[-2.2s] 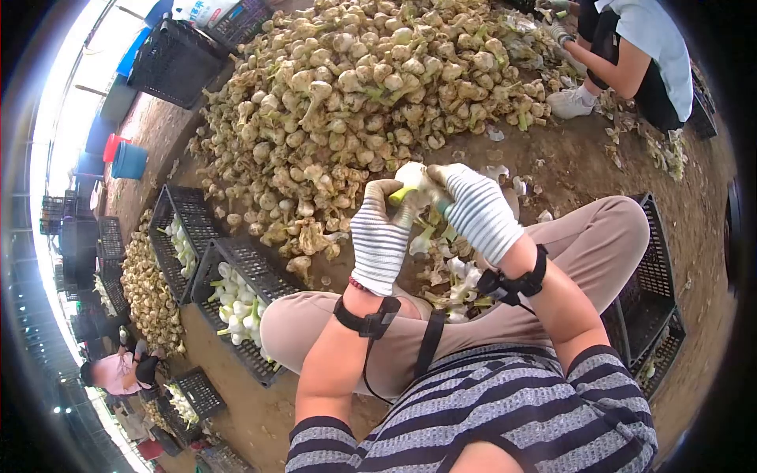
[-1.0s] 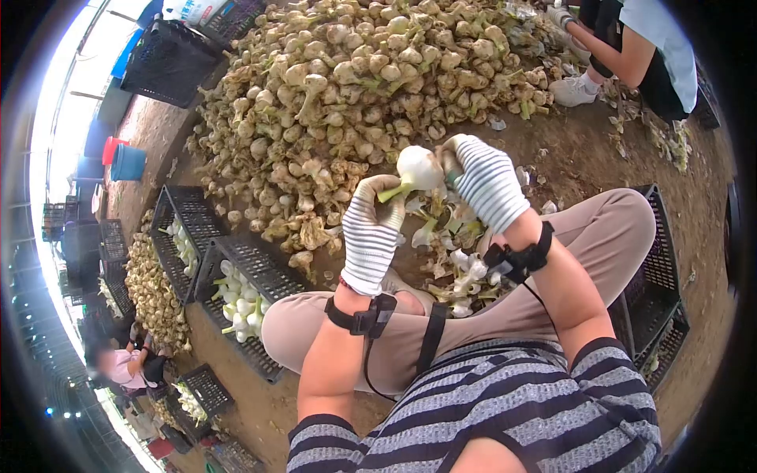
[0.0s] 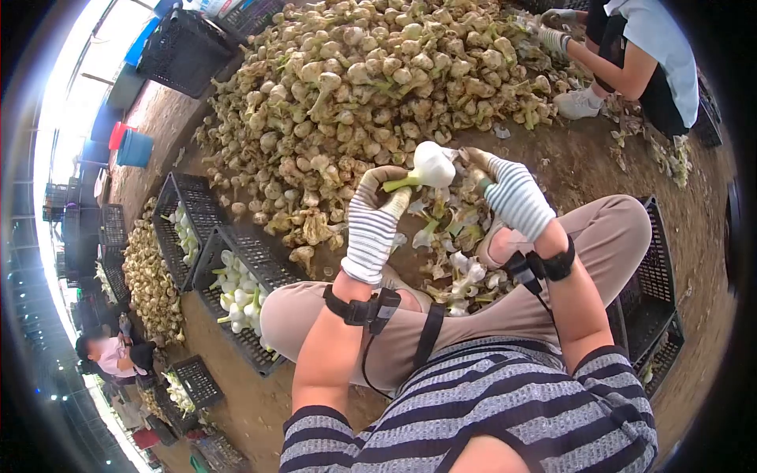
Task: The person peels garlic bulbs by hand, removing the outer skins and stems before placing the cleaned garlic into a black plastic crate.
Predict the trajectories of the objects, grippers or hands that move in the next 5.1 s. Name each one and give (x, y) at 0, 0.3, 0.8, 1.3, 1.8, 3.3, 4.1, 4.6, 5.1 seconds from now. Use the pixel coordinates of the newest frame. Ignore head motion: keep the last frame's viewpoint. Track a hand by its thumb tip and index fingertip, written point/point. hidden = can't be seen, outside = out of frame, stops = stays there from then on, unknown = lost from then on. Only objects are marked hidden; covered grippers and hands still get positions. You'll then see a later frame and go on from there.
garlic bulb: (433, 166) (420, 166) (238, 298) hidden hidden hidden hidden hidden hidden
garlic bulb: hidden hidden hidden hidden (414, 112) (432, 171) stops
left hand: (408, 189)/(405, 175) (388, 193)/(383, 176) (203, 268)/(175, 251) (344, 161)/(344, 155) (353, 153)/(356, 150) (402, 145)/(441, 164) (418, 169)/(409, 160) (426, 184)/(416, 165) (399, 187)/(394, 181)
right hand: (474, 170)/(476, 168) (474, 161)/(476, 158) (443, 198)/(439, 187) (418, 135)/(426, 129) (410, 125)/(415, 117) (471, 172)/(460, 173) (463, 183)/(462, 167) (455, 166)/(458, 160) (485, 169)/(484, 159)

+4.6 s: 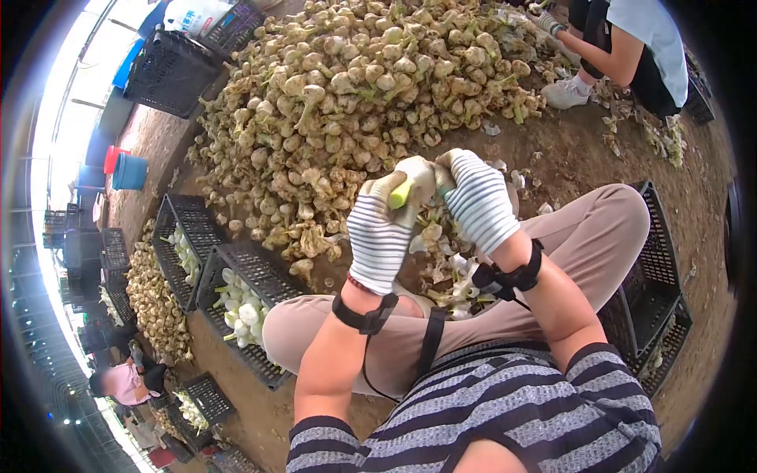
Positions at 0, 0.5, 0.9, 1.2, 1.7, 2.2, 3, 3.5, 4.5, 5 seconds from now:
garlic bulb: (414, 176) (415, 177) (339, 181) (222, 304) hidden hidden hidden hidden hidden hidden
garlic bulb: hidden hidden hidden hidden hidden (363, 152) (384, 166) (387, 163) (413, 186) (411, 179)
left hand: (413, 194)/(401, 176) (386, 200)/(380, 194) (315, 210)/(304, 208) (201, 290)/(192, 266) (340, 190)/(340, 185) (369, 164)/(354, 147) (402, 185)/(373, 156) (394, 178)/(377, 153) (394, 178)/(398, 177) (393, 185)/(395, 181)
right hand: (442, 172)/(445, 166) (475, 171)/(473, 161) (450, 171)/(441, 158) (423, 164)/(417, 160) (363, 145)/(364, 132) (389, 127)/(376, 126) (399, 154)/(389, 150) (414, 160)/(401, 153) (460, 189)/(449, 180) (452, 176)/(437, 158)

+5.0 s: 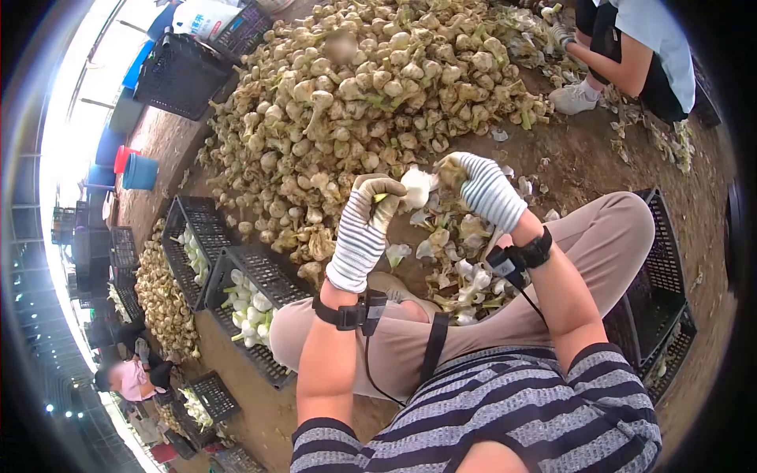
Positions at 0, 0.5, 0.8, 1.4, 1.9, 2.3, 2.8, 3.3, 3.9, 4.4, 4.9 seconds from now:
garlic bulb: (415, 188) (400, 183) (346, 175) (342, 165) (350, 182) (364, 178) (367, 208) (388, 218) (378, 198) (383, 217) (385, 224)
garlic bulb: hidden hidden hidden hidden (377, 80) (379, 144) (387, 175) (398, 186) (416, 183) (419, 184) (425, 188)
left hand: (397, 195)/(399, 191) (368, 175)/(382, 169) (316, 172)/(333, 163) (303, 159)/(327, 155) (337, 157)/(344, 154) (388, 156)/(371, 137) (392, 191)/(380, 162) (411, 203)/(385, 161) (406, 178)/(402, 178) (411, 200)/(410, 191) (409, 203)/(409, 193)
right hand: (457, 184)/(442, 167) (425, 202)/(408, 178) (406, 129)/(401, 126) (373, 156)/(370, 152) (374, 89)/(377, 72) (406, 142)/(398, 129) (416, 161)/(395, 159) (417, 175)/(407, 169) (441, 198)/(430, 185) (441, 192)/(442, 180) (463, 175)/(463, 167)

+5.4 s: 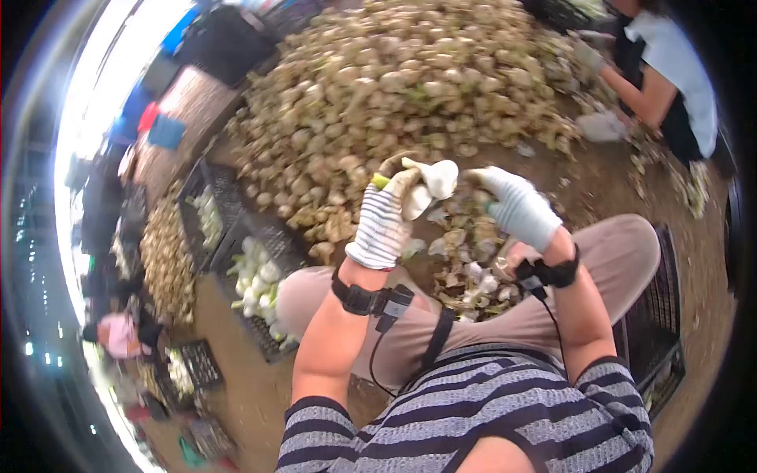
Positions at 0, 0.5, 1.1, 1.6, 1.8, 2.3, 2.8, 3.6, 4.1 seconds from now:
garlic bulb: (415, 201) (177, 250) hidden hidden hidden hidden hidden hidden hidden
garlic bulb: (440, 179) (175, 235) hidden hidden hidden hidden hidden hidden hidden
garlic bulb: hidden hidden hidden (420, 101) (426, 133) (443, 154) (438, 157) (450, 171) (454, 159)
left hand: (410, 172)/(412, 161) (155, 255)/(180, 245) (351, 150)/(360, 147) (390, 129)/(400, 129) (428, 136)/(427, 126) (457, 169)/(437, 132) (448, 168)/(425, 140) (438, 160)/(438, 156) (455, 168)/(447, 158)
right hand: (484, 197)/(469, 175) (475, 212)/(464, 201) (439, 113)/(436, 100) (420, 106)/(423, 92) (441, 139)/(440, 126) (452, 142)/(446, 137) (463, 159)/(452, 149) (509, 185)/(496, 174) (468, 171)/(472, 165)

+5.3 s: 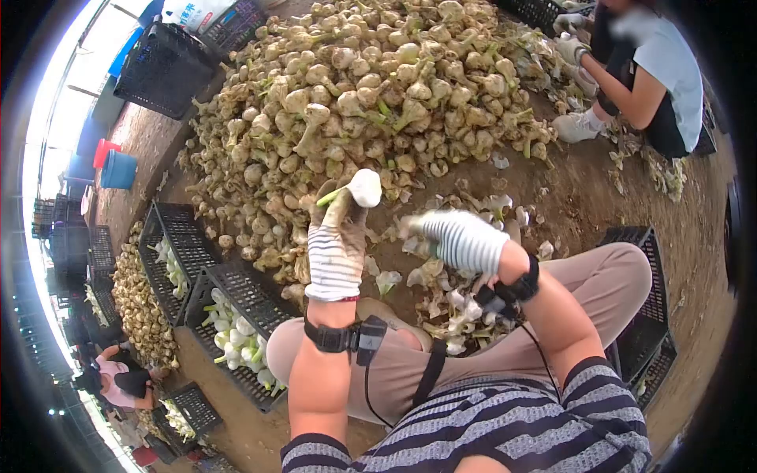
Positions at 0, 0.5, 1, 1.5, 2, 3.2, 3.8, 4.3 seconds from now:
garlic bulb: (364, 188) (347, 214) (400, 234) (405, 271) (409, 231) (410, 272) (424, 279) (398, 263)
garlic bulb: hidden hidden (430, 200) (434, 233) (462, 221) (464, 224) (458, 227) (465, 239)
left hand: (339, 197)/(337, 185) (310, 199)/(326, 192) (451, 235)/(412, 177) (440, 261)/(421, 214) (441, 217)/(429, 207) (442, 253)/(453, 243) (450, 263)/(460, 249) (433, 257)/(438, 250)
right hand: (427, 242)/(410, 231) (408, 118)/(403, 108) (474, 182)/(443, 173) (472, 225)/(454, 207) (482, 227)/(469, 214) (504, 200)/(503, 193) (482, 239)/(485, 232) (510, 226)/(497, 199)

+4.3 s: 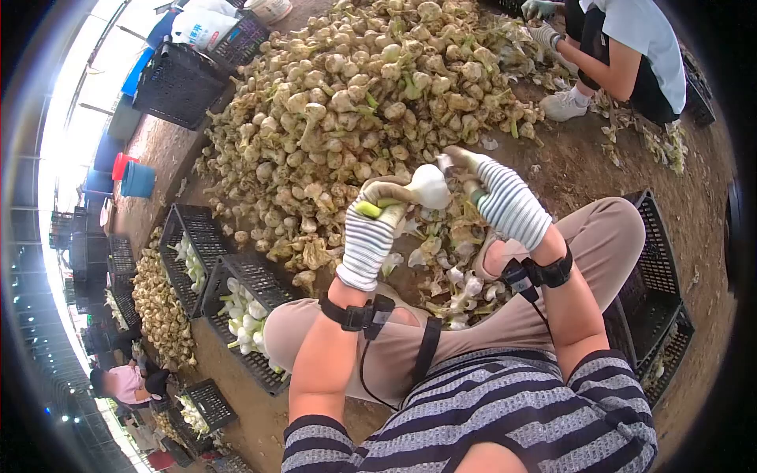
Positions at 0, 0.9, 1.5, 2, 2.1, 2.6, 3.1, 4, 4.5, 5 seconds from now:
garlic bulb: (371, 210) (160, 332) hidden hidden hidden hidden hidden hidden hidden hidden
garlic bulb: hidden (410, 188) (410, 188) (410, 188) (410, 188) (420, 189) stops
left hand: (403, 205)/(404, 196) (148, 342)/(160, 329) (316, 188)/(325, 179) (335, 189)/(340, 182) (341, 190)/(346, 185) (427, 197)/(408, 171) (428, 210)/(422, 173) (412, 200)/(414, 174) (439, 206)/(411, 171) (402, 175)/(414, 184)
right hand: (473, 176)/(458, 154) (477, 218)/(466, 207) (460, 252)/(461, 250) (413, 199)/(418, 193) (413, 203)/(418, 193) (438, 203)/(422, 173) (447, 187)/(449, 187) (435, 176)/(422, 169) (442, 183)/(433, 180) (452, 195)/(440, 192)

